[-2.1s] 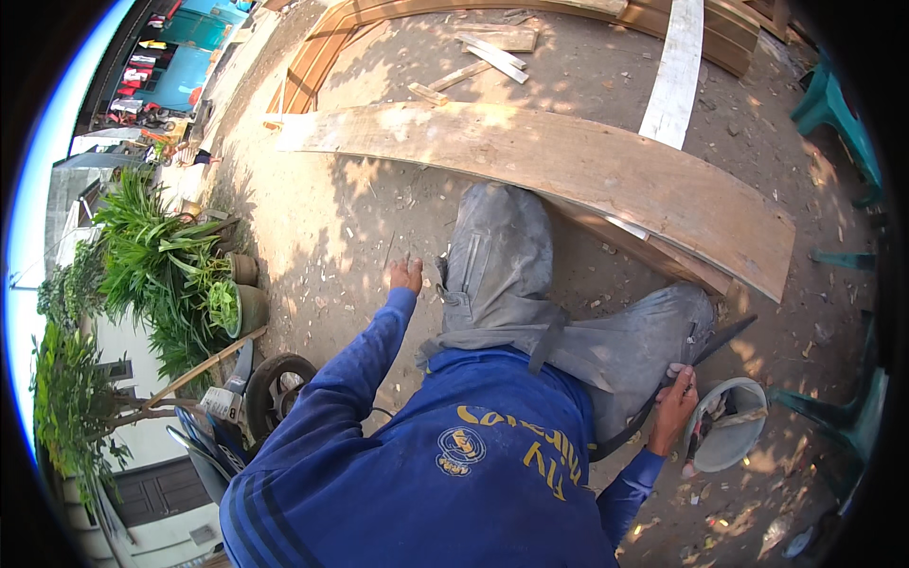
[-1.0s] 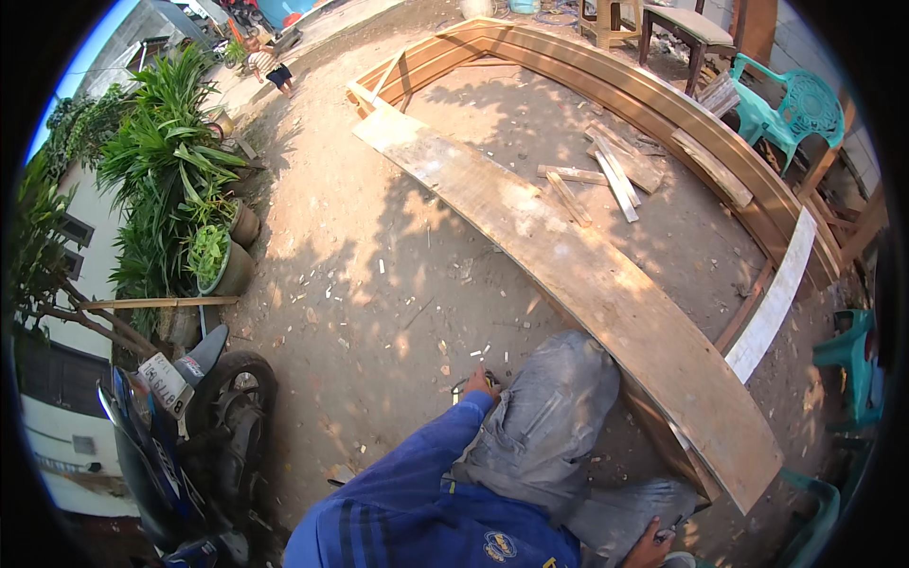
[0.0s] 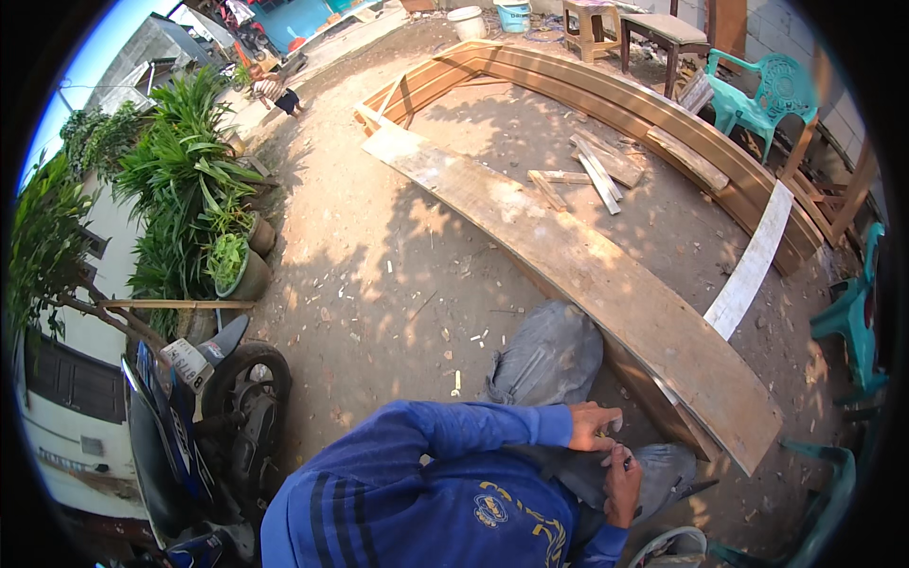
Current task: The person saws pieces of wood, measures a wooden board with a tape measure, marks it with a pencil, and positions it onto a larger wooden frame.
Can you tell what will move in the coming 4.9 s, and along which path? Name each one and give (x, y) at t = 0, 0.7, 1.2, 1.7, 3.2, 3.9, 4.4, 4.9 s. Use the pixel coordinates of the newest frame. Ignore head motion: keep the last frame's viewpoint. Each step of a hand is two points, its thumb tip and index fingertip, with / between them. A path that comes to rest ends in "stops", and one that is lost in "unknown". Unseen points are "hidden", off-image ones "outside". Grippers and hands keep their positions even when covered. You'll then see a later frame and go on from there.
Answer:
yellow and black tape measure: (608, 430) (552, 294) (552, 281) (543, 280) (541, 279) (557, 250) (574, 230) (581, 235)
blue pencil: hidden (749, 479) (760, 482) (714, 383) (693, 376) (751, 440) (749, 415) (737, 341)
left hand: (612, 446)/(615, 426) (548, 289)/(544, 283) (550, 279)/(545, 274) (551, 280)/(547, 275) (547, 282)/(545, 275) (564, 251)/(557, 248) (579, 234)/(575, 234) (588, 239)/(583, 235)
right hand: (618, 444)/(608, 451) (756, 471)/(747, 482) (765, 466)/(753, 475) (707, 379)/(700, 385) (681, 374)/(678, 385) (752, 437)/(756, 434) (750, 410)/(752, 406) (734, 335)/(728, 342)

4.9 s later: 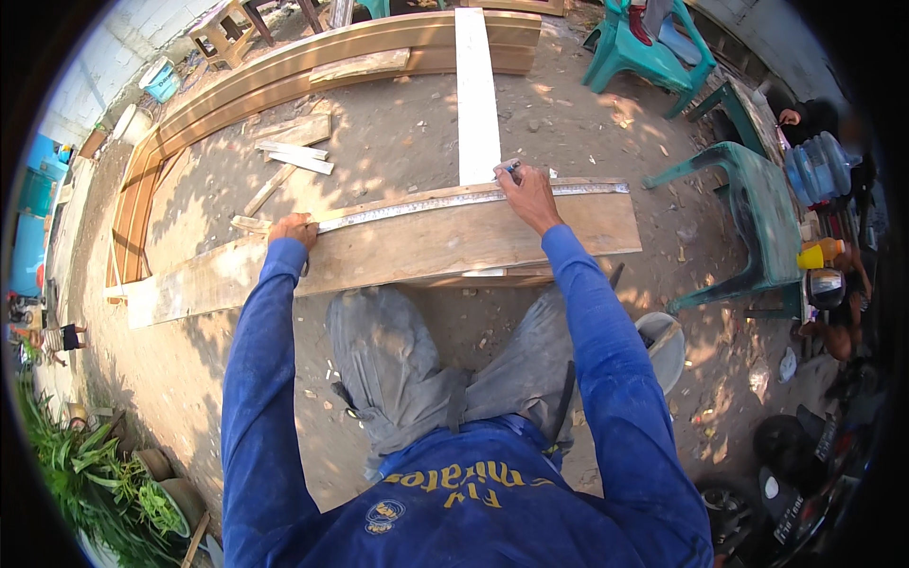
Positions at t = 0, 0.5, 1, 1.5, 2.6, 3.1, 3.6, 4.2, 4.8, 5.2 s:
yellow and black tape measure: (308, 227) (308, 228) (308, 228) (310, 228) (304, 267) (383, 377) (506, 374) (439, 379) (426, 372) (394, 353)
hand saw with orange handle: (615, 278) (615, 278) (615, 278) (615, 278) (615, 278) (615, 278) (615, 278) (590, 325) (594, 308) (596, 303)
blue pencil: (513, 170) (497, 178) (496, 178) (494, 177) (589, 378) (601, 367) hidden hidden hidden hidden
left hand: (315, 224)/(310, 224) (315, 223)/(312, 221) (316, 223)/(310, 220) (314, 221)/(310, 223) (310, 265)/(308, 270) (370, 336)/(387, 352) (501, 341)/(493, 321) (445, 340)/(451, 340) (417, 336)/(431, 340) (366, 313)/(393, 322)
right hand: (503, 170)/(506, 178) (485, 181)/(488, 183) (484, 182)/(490, 187) (483, 181)/(489, 186) (603, 368)/(588, 377) (598, 353)/(587, 363) (506, 391)/(517, 359) (581, 361)/(578, 366) (566, 362)/(566, 366) (571, 362)/(570, 369)

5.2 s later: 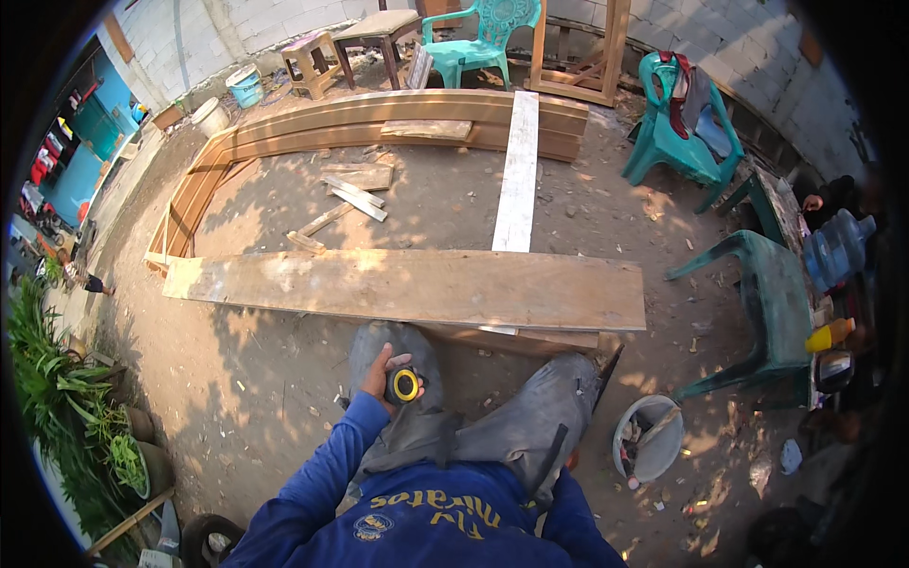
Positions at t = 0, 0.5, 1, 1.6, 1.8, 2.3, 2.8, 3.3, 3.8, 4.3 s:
long wooden plank: (398, 285) (401, 281) (406, 288) (391, 312) (387, 316) (366, 284) (389, 180) (387, 131) (370, 128) (379, 171)
yellow and black tape measure: (403, 385) (350, 328) (356, 336) (347, 363) (354, 366) (333, 338) (326, 269) (339, 245) (353, 229) (387, 205)
hand saw with orange handle: (604, 386) (622, 406) (658, 348) (660, 320) (658, 315) (721, 258) (650, 41) (505, 12) (431, 51) (436, 45)
left hand: (387, 342)/(409, 358) (337, 301)/(349, 312) (347, 305)/(355, 318) (346, 325)/(339, 346) (347, 328)/(348, 348) (321, 302)/(331, 311) (310, 247)/(323, 254) (317, 233)/(332, 233) (333, 219)/(349, 220) (366, 210)/(379, 204)
right hand: (570, 438)/(568, 445) (589, 444)/(587, 452) (643, 353)/(639, 366) (654, 332)/(654, 341) (648, 334)/(649, 345) (708, 257)/(711, 271) (628, 32)/(641, 49) (501, 16)/(513, 23) (428, 49)/(442, 55) (433, 46)/(442, 49)

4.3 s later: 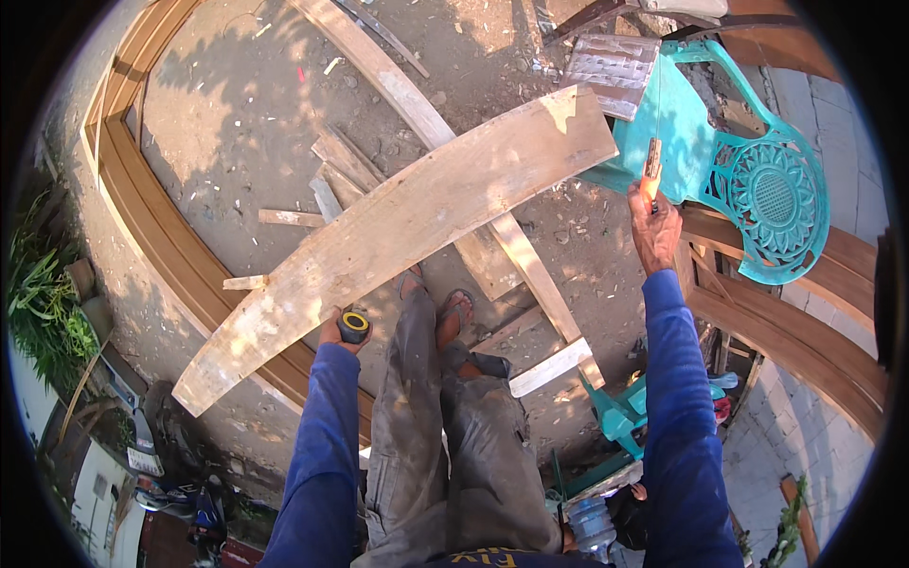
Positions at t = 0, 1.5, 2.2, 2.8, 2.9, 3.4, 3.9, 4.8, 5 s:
yellow and black tape measure: (354, 325) hidden hidden (645, 160) stops
hand saw with orange handle: (655, 149) (493, 159) (632, 96) (622, 122) (634, 107) (726, 152) (699, 165) (678, 161) (678, 161)
blue pencil: hidden hidden hidden hidden hidden hidden hidden (571, 235) (563, 291)
left hand: (333, 307)/(349, 307) (555, 507)/(539, 507) (657, 178)/(662, 167) (606, 227)/(604, 200) (568, 253)/(557, 231) (411, 209)/(410, 208) (383, 219)/(391, 228) (424, 235)/(436, 246) (446, 260)/(445, 268)
right hand: (633, 192)/(641, 191) (563, 253)/(570, 249) (648, 228)/(662, 228) (628, 194)/(633, 187) (634, 187)/(639, 183) (709, 168)/(698, 165) (691, 179)/(699, 184) (562, 225)/(553, 233) (554, 281)/(558, 290)

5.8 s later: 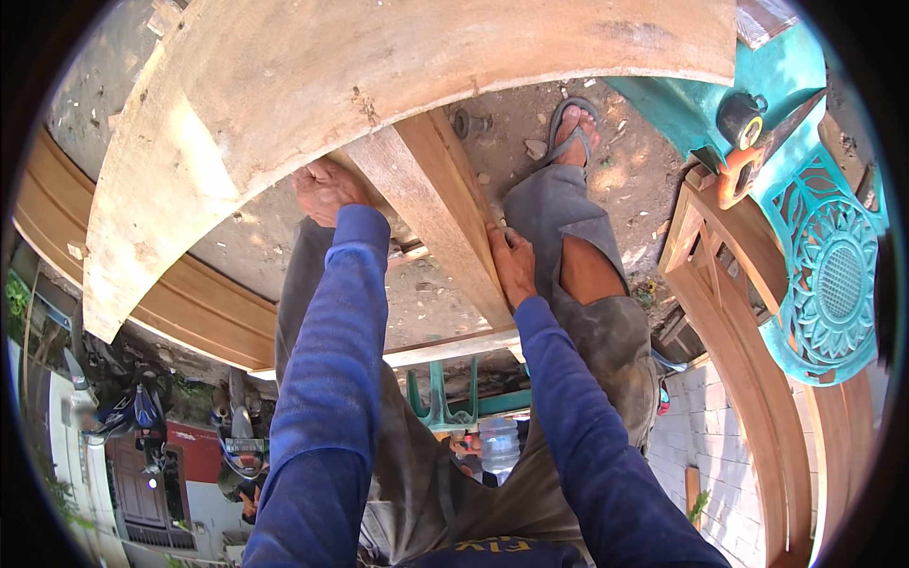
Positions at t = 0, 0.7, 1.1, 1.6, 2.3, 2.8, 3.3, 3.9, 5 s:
blue pencil: (523, 240) (531, 242) (433, 289) hidden hidden hidden hidden (544, 182) (537, 173)
short wooden board: (366, 185) (347, 183) (361, 180) (387, 158) (369, 179) (274, 220) (290, 247) (270, 290) (242, 279)
left hand: (313, 158)/(311, 165) (394, 224)/(394, 235) (294, 184)/(278, 192) (317, 174)/(291, 184) (302, 179)/(289, 184) (218, 199)/(222, 212) (228, 268)/(275, 265) (243, 328)/(265, 297) (232, 300)/(253, 285)
right hand: (492, 228)/(491, 238) (511, 224)/(515, 229) (429, 320)/(435, 309) (401, 324)/(419, 314) (457, 341)/(467, 331) (460, 344)/(472, 337) (464, 329)/(474, 322) (524, 160)/(509, 173) (515, 187)/(506, 205)

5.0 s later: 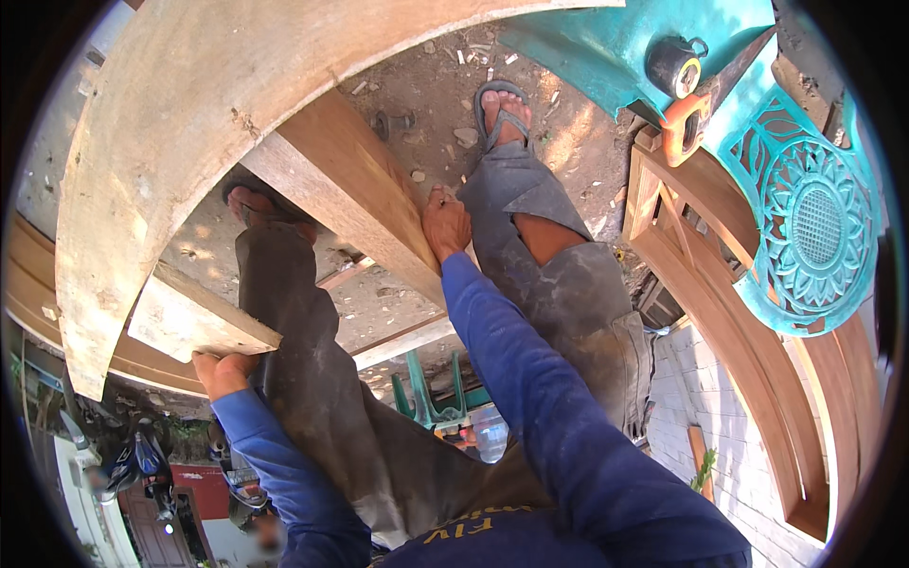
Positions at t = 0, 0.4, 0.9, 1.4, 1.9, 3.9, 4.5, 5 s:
blue pencil: (462, 162) (459, 160) (379, 261) (378, 211) (372, 269) hidden hidden hidden
short wooden board: (196, 318) (204, 332) (132, 300) (95, 227) (107, 252) (728, 106) stops
left hand: (197, 338)/(215, 319) (207, 355)/(224, 332) (106, 383)/(115, 329) (64, 312)/(79, 229) (82, 337)/(93, 269) (215, 391)/(180, 400) (222, 390)/(188, 395) (301, 402)/(220, 389)
right hand: (448, 179)/(444, 199) (461, 140)/(458, 157) (324, 262)/(373, 265) (305, 235)/(339, 199) (343, 343)/(318, 238) outside unknown

